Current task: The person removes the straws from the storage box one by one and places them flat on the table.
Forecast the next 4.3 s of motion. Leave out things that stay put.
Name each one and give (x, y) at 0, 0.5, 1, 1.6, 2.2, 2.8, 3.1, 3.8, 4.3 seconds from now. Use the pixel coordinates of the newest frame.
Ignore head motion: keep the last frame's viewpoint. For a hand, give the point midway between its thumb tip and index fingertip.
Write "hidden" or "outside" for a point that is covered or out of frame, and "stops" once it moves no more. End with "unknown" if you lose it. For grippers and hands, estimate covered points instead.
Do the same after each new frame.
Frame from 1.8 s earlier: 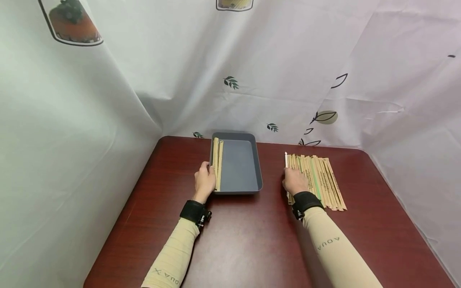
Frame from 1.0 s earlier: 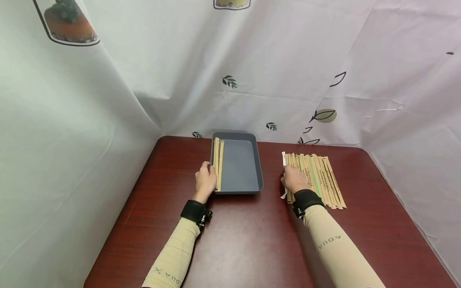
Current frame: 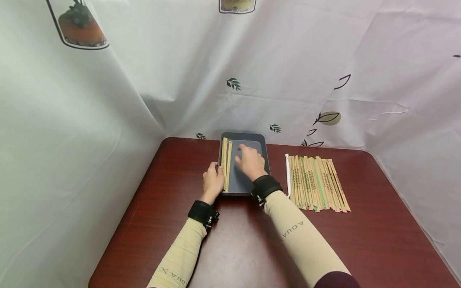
brown paper-wrapped straw: hidden hidden hidden (227, 168) (228, 168) (239, 157) (254, 150) (281, 168) (284, 178)
right hand: (237, 152) (228, 162) (224, 168) (228, 173) (229, 172) (238, 155) (255, 149) (282, 167) (287, 179)

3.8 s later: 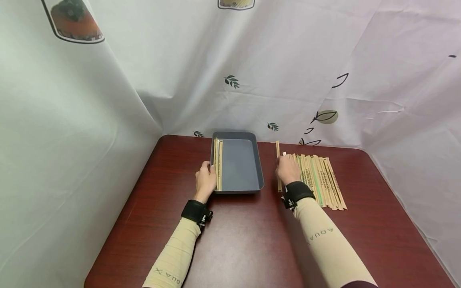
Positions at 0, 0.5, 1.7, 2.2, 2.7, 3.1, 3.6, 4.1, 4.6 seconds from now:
gray plastic tray: (237, 163) (238, 162) (240, 164) (245, 165) (246, 165) (246, 166) (246, 166) (245, 166) (233, 165)
brown paper-wrapped straw: (279, 166) (282, 176) hidden (285, 177) stops
brown paper-wrapped straw: hidden hidden hidden (228, 167) (229, 167) (231, 167) (232, 167) (234, 167) (257, 154)
left hand: (213, 165) (214, 164) (216, 165) (221, 165) (223, 166) (223, 166) (223, 167) (221, 167) (211, 166)
right hand: (280, 166) (284, 177) (269, 154) (238, 159) (229, 170) (229, 172) (230, 174) (232, 172) (255, 154)

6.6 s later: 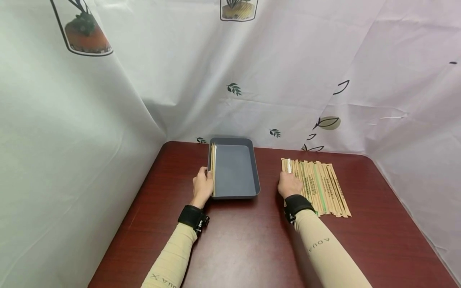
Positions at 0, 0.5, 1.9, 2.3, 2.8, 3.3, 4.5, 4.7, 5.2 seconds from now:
brown paper-wrapped straw: hidden hidden (221, 171) (224, 172) (228, 172) (231, 166) (276, 176) (277, 181) (279, 181)
right hand: (285, 181) (273, 164) (218, 168) (224, 174) (228, 174) (229, 168) (277, 177) (279, 183) (281, 185)

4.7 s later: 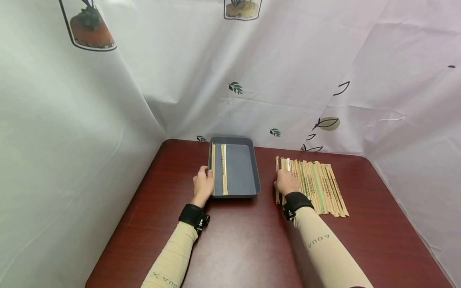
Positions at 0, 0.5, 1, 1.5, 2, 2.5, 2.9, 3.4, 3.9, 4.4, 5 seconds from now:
gray plastic tray: (234, 167) (235, 168) (236, 168) (241, 169) (243, 169) (242, 171) (242, 170) (238, 170) (237, 169) (234, 165) (234, 164)
brown paper-wrapped straw: (224, 170) (224, 170) (224, 170) (224, 170) (234, 172) (233, 172) (234, 173) (236, 170) (264, 155) (278, 174) (278, 180)
left hand: (210, 169) (212, 169) (212, 169) (217, 170) (220, 170) (219, 170) (219, 171) (216, 171) (213, 169) (210, 166) (210, 166)
right hand: (279, 182) (281, 184) (281, 180) (258, 161) (232, 168) (231, 174) (233, 173) (236, 170) (264, 155) (278, 171) (277, 181)

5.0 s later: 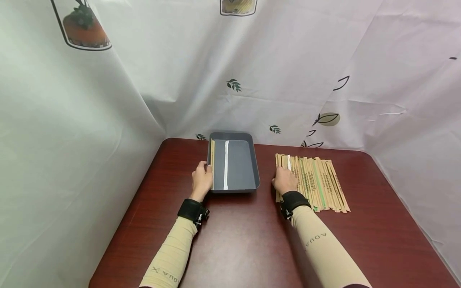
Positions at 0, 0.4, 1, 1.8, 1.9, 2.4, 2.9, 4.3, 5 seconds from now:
gray plastic tray: (233, 162) (234, 163) (235, 164) (242, 164) (242, 165) (243, 165) (242, 166) stops
white paper-wrapped straw: (226, 165) (226, 165) (226, 165) (226, 165) (226, 165) (235, 169) (232, 168) (273, 155) (276, 178)
left hand: (210, 164) (210, 164) (211, 165) (219, 165) (219, 165) (220, 166) (219, 166) (214, 164) (215, 164)
right hand: (277, 179) (279, 179) (279, 174) (249, 151) (245, 153) (232, 171) (232, 173) (275, 156) (277, 181)

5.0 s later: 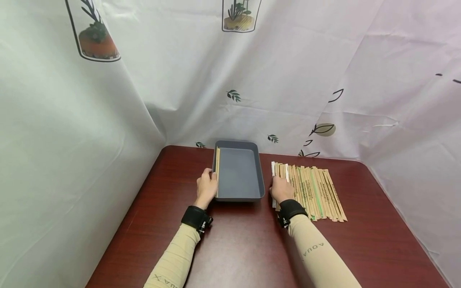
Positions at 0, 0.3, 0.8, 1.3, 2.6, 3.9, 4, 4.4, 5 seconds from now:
brown paper-wrapped straw: hidden hidden hidden hidden (220, 173) (232, 171) (236, 167) (263, 159) (273, 184)
right hand: (275, 188) (275, 188) (276, 185) (261, 166) (220, 171) (231, 168) (235, 164) (263, 156) (274, 182)

